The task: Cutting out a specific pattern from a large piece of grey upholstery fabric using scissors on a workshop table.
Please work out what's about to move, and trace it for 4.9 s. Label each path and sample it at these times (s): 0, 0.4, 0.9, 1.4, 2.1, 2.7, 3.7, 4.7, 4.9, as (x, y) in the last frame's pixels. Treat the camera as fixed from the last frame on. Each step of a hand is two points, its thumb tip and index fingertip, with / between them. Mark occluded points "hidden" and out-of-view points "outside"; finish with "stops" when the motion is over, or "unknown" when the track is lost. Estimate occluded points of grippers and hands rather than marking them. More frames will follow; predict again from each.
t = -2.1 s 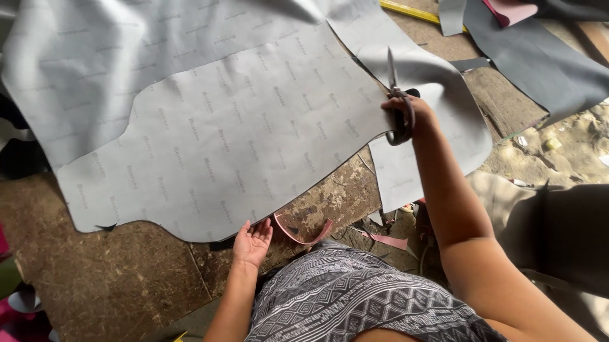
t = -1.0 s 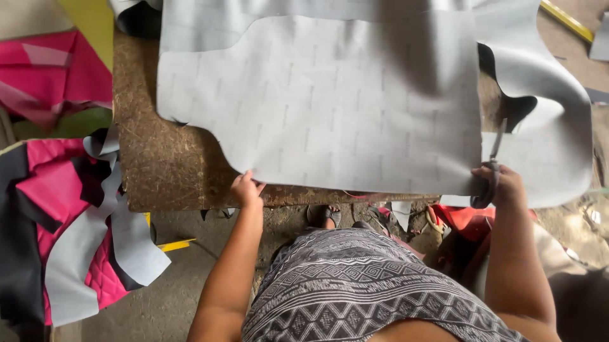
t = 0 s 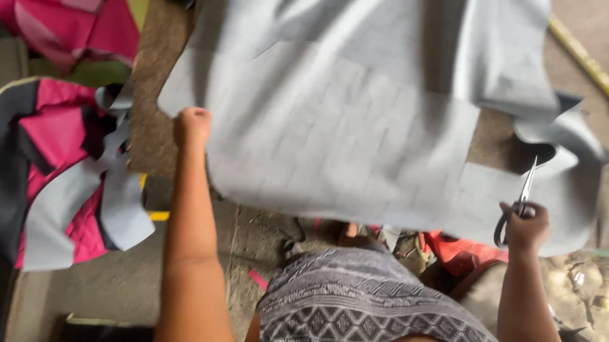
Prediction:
dark-handled scissors: (521, 204) (557, 85) hidden hidden (530, 131) (525, 117) (506, 107) (450, 97) (449, 95)
grey fabric pattern piece: (324, 135) (327, 122) (327, 122) (327, 122) (327, 122) (323, 121) (337, 120) (333, 114) (330, 114)
large grey fabric sheet: (381, 33) outside (367, 6) (379, 21) (481, 25) stops
left hand: (201, 116)/(207, 114) outside outside outside (475, 152)/(473, 134) (480, 123)/(480, 124) (490, 118)/(491, 117) (498, 115)/(496, 114) (499, 115)/(497, 115)
right hand: (502, 204)/(521, 205) (537, 89)/(554, 85) unknown

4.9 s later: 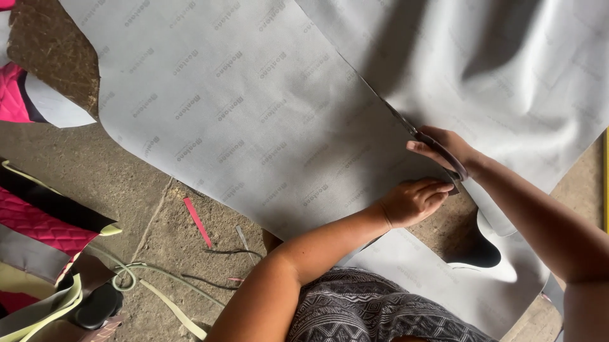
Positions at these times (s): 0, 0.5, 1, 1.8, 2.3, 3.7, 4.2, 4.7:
dark-handled scissors: (421, 136) (395, 108) (377, 84) (341, 45) (327, 30) outside outside outside
grey fabric pattern piece: (243, 100) (238, 102) (236, 100) (230, 101) (227, 101) hidden hidden (222, 87)
left hand: (447, 195)/(446, 193) (446, 199)/(446, 196) (432, 198)/(434, 194) (436, 196)/(447, 188) (438, 198)/(450, 189) unknown
right hand: (406, 142)/(412, 139) (383, 115)/(390, 118) (364, 94)/(375, 100) (326, 50)/(346, 59) (306, 29)/(336, 40) outside outside outside

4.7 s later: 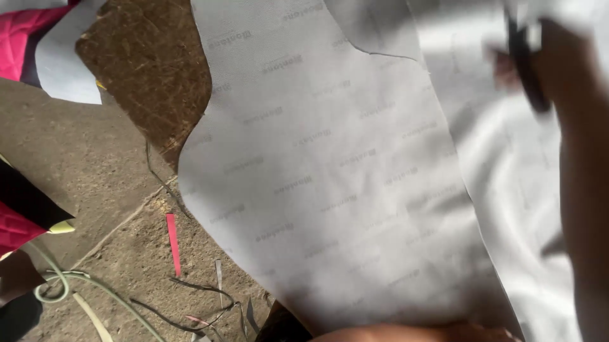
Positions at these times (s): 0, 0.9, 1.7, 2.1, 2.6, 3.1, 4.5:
dark-handled scissors: (520, 52) (523, 286) outside outside outside outside (450, 295)
grey fabric pattern piece: (324, 171) (370, 212) (407, 276) (367, 199) (355, 191) (362, 162) (362, 158)
small grey fabric offcut: hidden hidden (511, 123) (533, 193) (509, 201) (500, 174) (501, 179)
left hand: outside (261, 266)/(261, 255) (315, 275)/(303, 266) (239, 160)/(237, 155) (221, 132)/(219, 126) (233, 110)/(225, 101) (435, 276)/(422, 247)
right hand: (540, 112)/(546, 114) (505, 305)/(510, 287) outside outside outside outside (455, 285)/(431, 287)

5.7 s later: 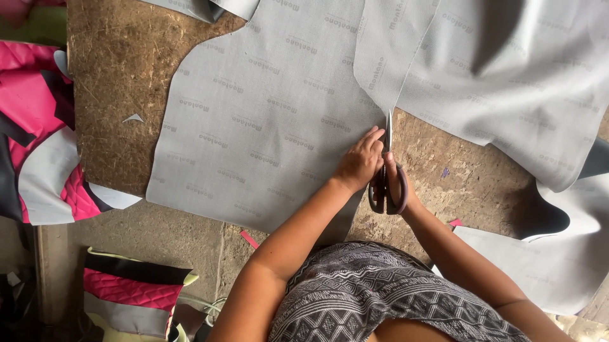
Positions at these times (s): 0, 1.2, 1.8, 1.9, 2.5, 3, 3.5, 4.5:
dark-handled scissors: (388, 163) (404, 152) (399, 144) (398, 142) (388, 138) (381, 133) (370, 123) (372, 97)
small grey fabric offcut: (390, 48) (402, 57) (404, 59) (406, 59) (408, 61) (410, 63) (410, 63) (407, 68)
left hand: (381, 155)/(378, 152) (378, 173)/(377, 168) (377, 179)/(377, 175) (378, 180)/(378, 176) (376, 183)/(376, 181) (357, 182)/(359, 183) (345, 173)/(345, 178) (340, 174)/(339, 180)
right hand: (388, 153)/(376, 163) (396, 154)/(399, 165) (390, 145)/(391, 156) (385, 140)/(386, 151) (380, 132)/(378, 145) (372, 123)/(358, 136) (366, 118)/(351, 124) (372, 85)/(349, 94)

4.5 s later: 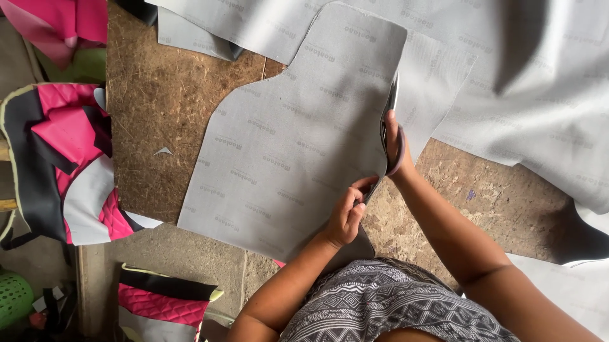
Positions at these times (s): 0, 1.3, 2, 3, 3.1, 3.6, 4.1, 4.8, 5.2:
dark-handled scissors: (391, 122) (406, 78) (393, 19) (404, 10) (408, 7) (512, 165) (462, 288) (464, 278) (455, 283)
grey fabric pattern piece: (295, 147) (298, 150) (294, 150) (304, 162) (302, 162) (278, 158) (291, 140) (295, 139) (303, 156)
left hand: (362, 202)/(361, 207) (366, 202)/(365, 206) (402, 212)/(393, 209) (192, 236)/(192, 230) (186, 239)/(187, 237) (130, 101)/(119, 96) (318, 62)/(329, 49) (408, 247)/(421, 248) (428, 242)/(443, 230)
right hand: (390, 111)/(368, 118) (408, 56)/(392, 87) (392, 30)/(398, 14) (393, 36)/(406, 10) (396, 36)/(411, 8) (484, 177)/(502, 164) (437, 276)/(459, 278) (447, 274)/(456, 270) (442, 281)/(451, 277)

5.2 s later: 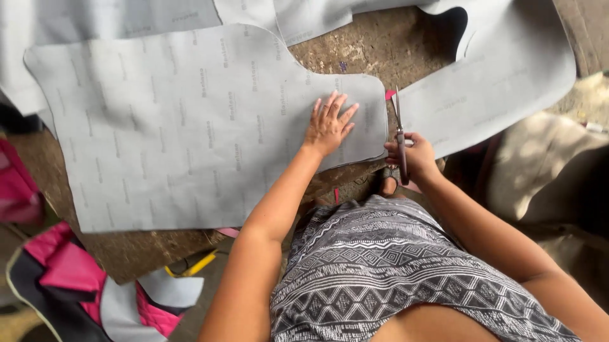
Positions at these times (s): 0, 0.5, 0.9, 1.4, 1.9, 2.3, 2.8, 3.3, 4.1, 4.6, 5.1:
dark-handled scissors: (400, 138) (391, 156) (380, 175) (349, 178) (350, 162) (350, 165) (358, 177) (376, 171) (385, 168) (384, 166) (386, 161)
grey fabric pattern piece: (195, 128) (189, 117) (194, 110) (198, 112) (194, 110) stops
left hand: (353, 123)/(356, 105) (347, 162)/(358, 141) (353, 156)/(361, 152) (356, 155)/(371, 148) (357, 156)/(374, 148) (357, 157)/(377, 146) (356, 155)/(377, 145) stops
right hand: (385, 143)/(397, 137) (373, 154)/(382, 153) (376, 171)/(371, 170) (352, 169)/(339, 171) (357, 154)/(341, 157) (357, 159)/(335, 161) (358, 168)/(347, 174) (368, 167)/(367, 172) (377, 167)/(373, 172) (373, 165)/(373, 172) (375, 162)/(378, 167)

